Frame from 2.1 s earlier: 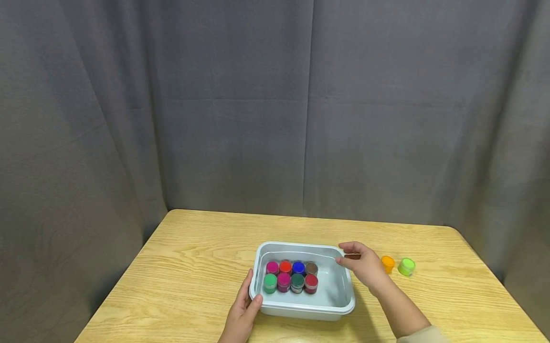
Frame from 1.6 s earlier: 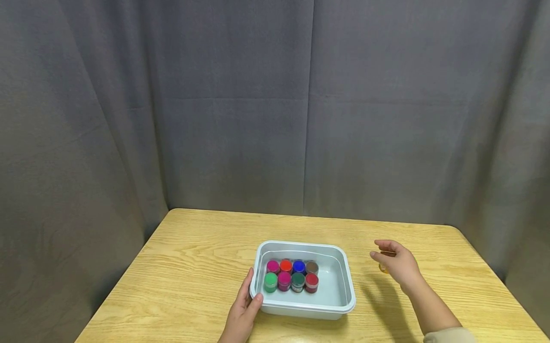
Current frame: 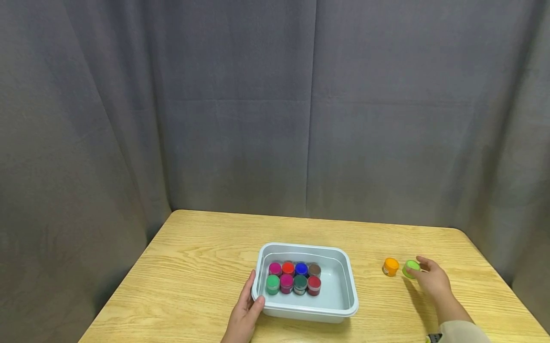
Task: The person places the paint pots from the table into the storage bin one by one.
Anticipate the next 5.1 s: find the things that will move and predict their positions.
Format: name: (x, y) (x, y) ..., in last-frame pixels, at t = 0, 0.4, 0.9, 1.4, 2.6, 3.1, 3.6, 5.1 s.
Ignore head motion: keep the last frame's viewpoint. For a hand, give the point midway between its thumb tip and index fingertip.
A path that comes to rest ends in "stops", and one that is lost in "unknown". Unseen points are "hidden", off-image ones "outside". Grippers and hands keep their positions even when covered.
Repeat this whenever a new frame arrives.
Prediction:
lime green paint pot: (411, 269) (411, 268) (409, 268) (404, 251) (342, 256) (317, 268) (296, 282) (281, 291)
right hand: (405, 255) (403, 258) (403, 256) (397, 242) (336, 248) (312, 261) (291, 274) (277, 285)

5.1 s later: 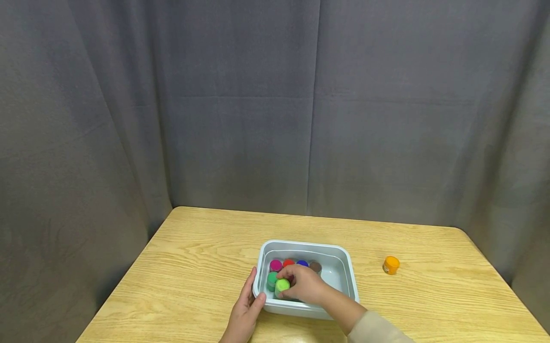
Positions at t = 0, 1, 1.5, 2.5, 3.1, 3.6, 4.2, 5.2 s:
orange paint pot: (391, 265) (391, 265) (391, 265) (391, 265) (391, 265) (390, 265) (381, 249) (328, 262)
right hand: (278, 282) (288, 268) (321, 247) (377, 244) (381, 252) (380, 254) (371, 240) (321, 254)

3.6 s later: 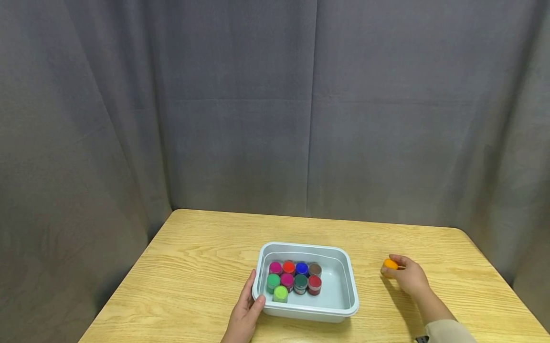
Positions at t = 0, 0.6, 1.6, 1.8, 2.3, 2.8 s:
orange paint pot: (389, 267) (380, 250) (327, 264) (318, 270) (300, 284) (295, 290)
right hand: (380, 255) (371, 241) (321, 256) (312, 262) (295, 277) (290, 285)

